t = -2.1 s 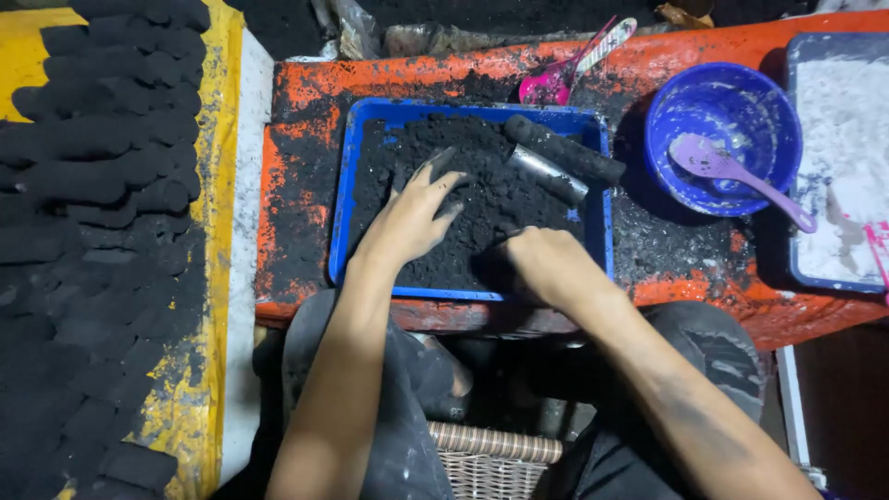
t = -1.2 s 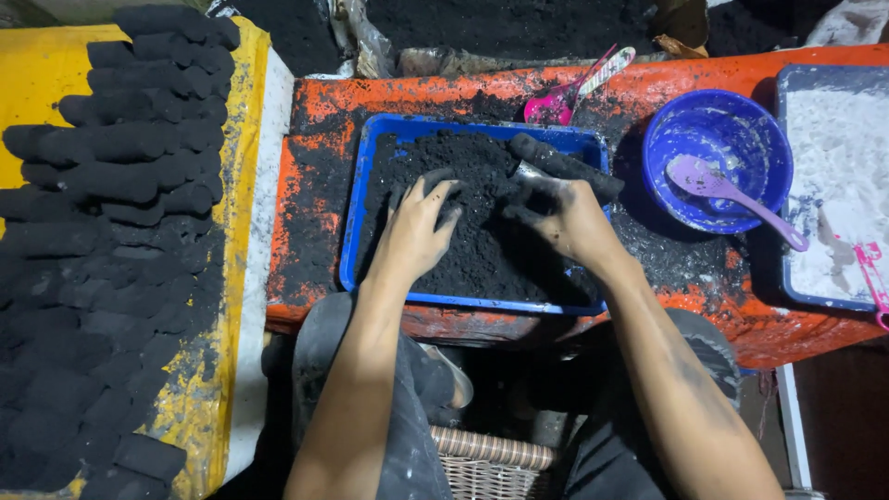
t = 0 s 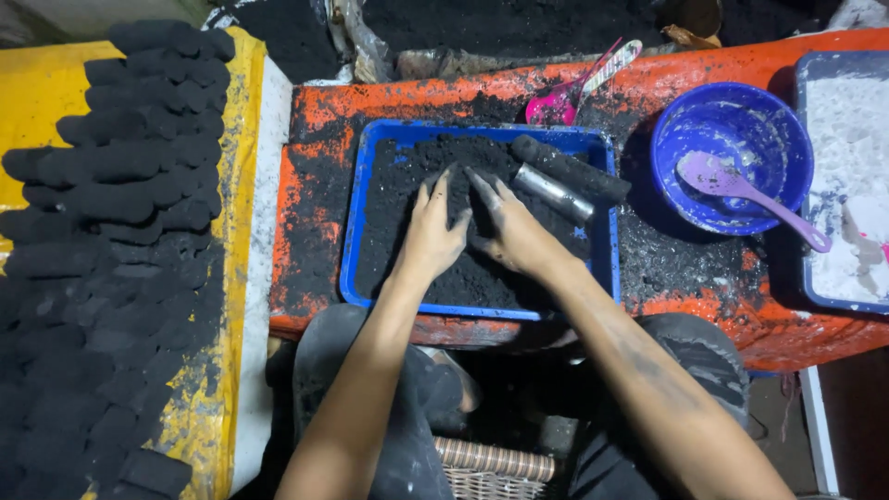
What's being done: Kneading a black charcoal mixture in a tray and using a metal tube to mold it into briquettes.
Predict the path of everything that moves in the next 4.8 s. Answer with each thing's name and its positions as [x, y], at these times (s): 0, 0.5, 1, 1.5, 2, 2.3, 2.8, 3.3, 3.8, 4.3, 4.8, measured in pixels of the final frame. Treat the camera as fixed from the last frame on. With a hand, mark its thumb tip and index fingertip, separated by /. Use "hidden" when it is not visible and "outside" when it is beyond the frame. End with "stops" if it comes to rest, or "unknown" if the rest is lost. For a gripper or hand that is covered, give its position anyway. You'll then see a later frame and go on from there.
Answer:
left hand: [470, 214]/[450, 170] [456, 217]/[448, 183] [452, 200]/[449, 175] [455, 211]/[442, 178] [447, 195]/[439, 194] [419, 208]/[402, 154] [434, 206]/[430, 186] [460, 189]/[443, 144] [452, 201]/[451, 173] [426, 183]/[409, 159] [389, 279]/[392, 234]
right hand: [474, 245]/[463, 168] [491, 210]/[486, 178] [516, 195]/[515, 164] [521, 199]/[521, 197] [518, 205]/[521, 190] [505, 200]/[504, 163] [490, 205]/[486, 168] [488, 199]/[482, 169] [496, 217]/[480, 176] [503, 204]/[498, 173] [510, 217]/[500, 180]

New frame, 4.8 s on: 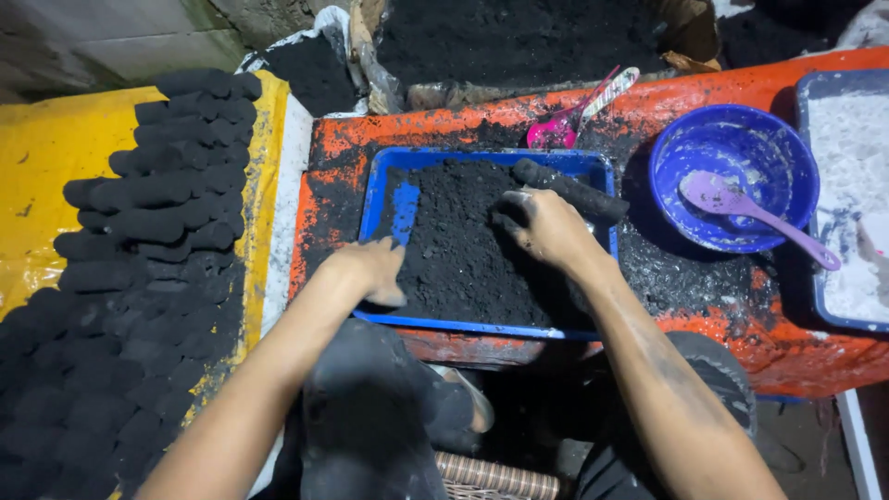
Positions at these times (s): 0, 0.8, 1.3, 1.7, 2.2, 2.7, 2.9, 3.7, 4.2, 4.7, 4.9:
left hand: [394, 295]/[399, 253] [381, 277]/[390, 266] [440, 206]/[430, 180] [456, 210]/[446, 197] [462, 225]/[424, 199] [482, 225]/[458, 193] [473, 226]/[459, 195] [464, 207]/[465, 208] [462, 229]/[453, 198] [463, 217]/[452, 234] [466, 212]/[466, 213]
right hand: [506, 235]/[497, 200] [503, 238]/[493, 209] [498, 216]/[491, 189] [514, 216]/[507, 191] [518, 239]/[518, 190] [490, 274]/[492, 201] [493, 260]/[495, 202] [486, 224]/[492, 198] [483, 240]/[474, 198] [487, 236]/[502, 236] [480, 216]/[482, 188]

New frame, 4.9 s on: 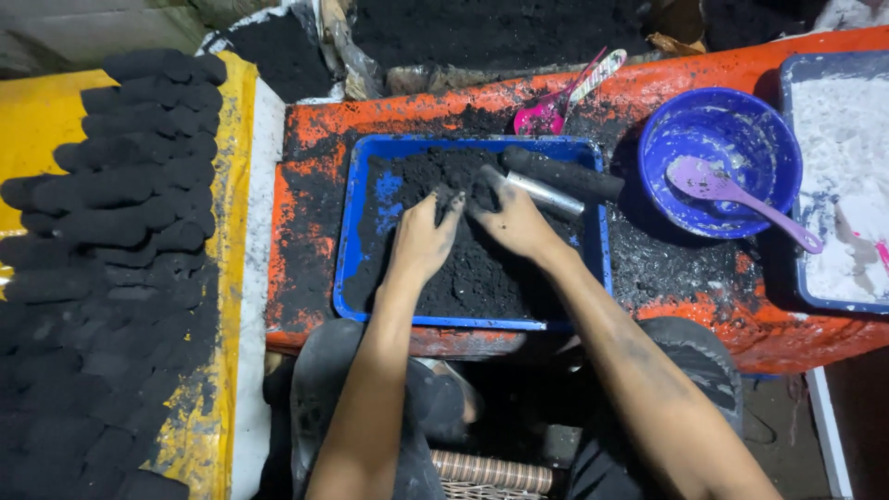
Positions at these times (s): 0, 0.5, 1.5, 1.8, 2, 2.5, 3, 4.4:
left hand: [457, 202]/[457, 203] [450, 224]/[448, 197] [447, 218]/[443, 197] [429, 195]/[431, 205] [441, 202]/[423, 180] [452, 197]/[451, 181] [472, 205]/[467, 204] [471, 200]/[439, 185]
right hand: [472, 206]/[473, 177] [477, 223]/[478, 177] [461, 209]/[465, 180] [491, 223]/[500, 206] [482, 194]/[485, 171] [481, 196]/[481, 168] [485, 200]/[481, 172] [474, 260]/[467, 191]

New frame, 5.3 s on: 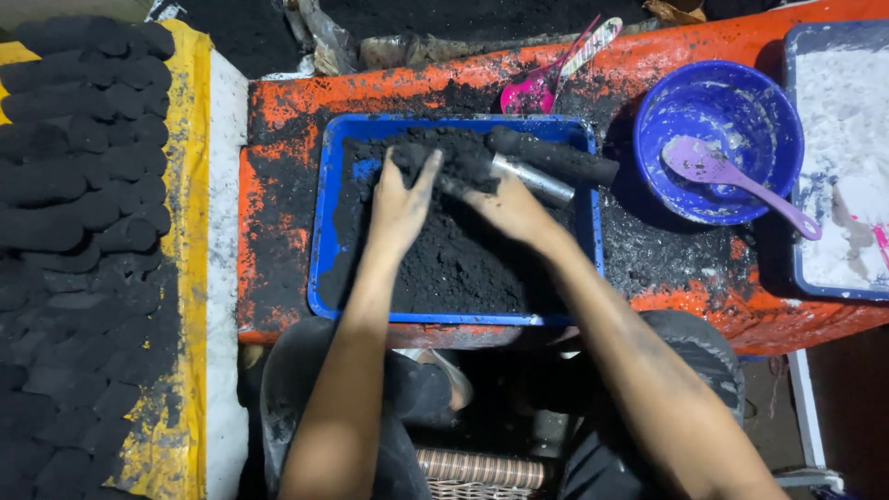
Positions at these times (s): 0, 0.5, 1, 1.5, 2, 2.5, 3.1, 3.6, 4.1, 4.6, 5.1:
left hand: [439, 154]/[422, 157] [425, 200]/[405, 198] [426, 180]/[421, 194] [422, 189]/[410, 175] [424, 192]/[407, 174] [421, 193]/[403, 173] [410, 200]/[400, 181] [411, 221]/[390, 184] [405, 202]/[396, 202] [407, 196]/[390, 181] [430, 211]/[420, 173]
right hand: [452, 184]/[449, 168] [474, 225]/[463, 195] [465, 223]/[464, 195] [529, 220]/[508, 189] [482, 250]/[468, 216] [482, 234]/[486, 216] [473, 206]/[471, 198] [466, 208]/[465, 179] [430, 279]/[431, 256] [438, 278]/[435, 270] [479, 242]/[452, 175]

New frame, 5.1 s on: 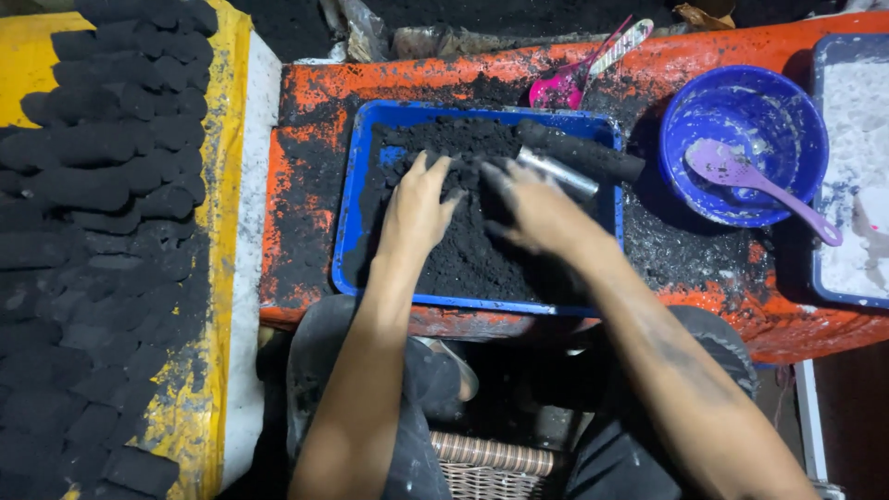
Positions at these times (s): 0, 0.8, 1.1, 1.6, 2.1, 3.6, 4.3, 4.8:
shiny metal tube: [557, 171] [557, 171] [557, 171] [557, 171] [551, 176] [563, 222] [493, 251] [493, 236]
left hand: [457, 197]/[450, 159] [444, 225]/[437, 169] [447, 197]/[439, 171] [450, 195]/[447, 177] [520, 264]/[512, 209] [474, 239]/[448, 207] [480, 271]/[491, 203] [491, 264]/[492, 213]
right hand: [503, 230]/[481, 162] [488, 193]/[479, 160] [481, 186]/[483, 165] [503, 191]/[505, 165] [579, 222]/[588, 172] [549, 249]/[551, 213] [505, 299]/[507, 256] [523, 264]/[531, 254]

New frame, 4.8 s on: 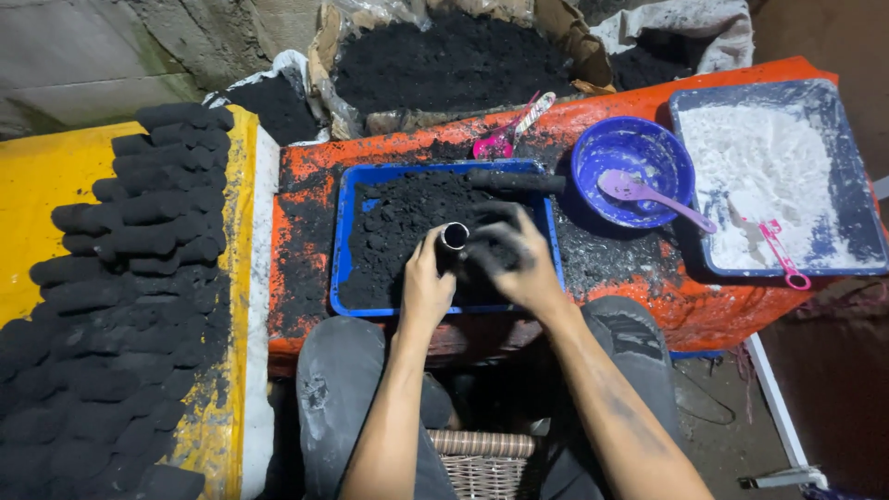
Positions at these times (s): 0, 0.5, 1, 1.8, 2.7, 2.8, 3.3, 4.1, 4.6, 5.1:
shiny metal tube: [451, 246] [437, 235] [402, 214] [413, 223] [410, 225] [408, 224] [410, 221] [430, 226] stops
left hand: [452, 265]/[447, 226] [456, 247]/[435, 234] [406, 210]/[364, 221] [387, 207]/[387, 204] [433, 227]/[411, 211] [433, 223]/[412, 209] [436, 222]/[413, 211] [451, 230]/[430, 213] stops
right hand: [466, 247]/[469, 238] [487, 286]/[480, 225] [485, 269]/[482, 222] [483, 269]/[483, 224] [464, 255]/[455, 220] [470, 242]/[465, 209] [472, 202]/[477, 199] [458, 215]/[465, 198] [468, 212]/[470, 201] [474, 208]/[473, 202]

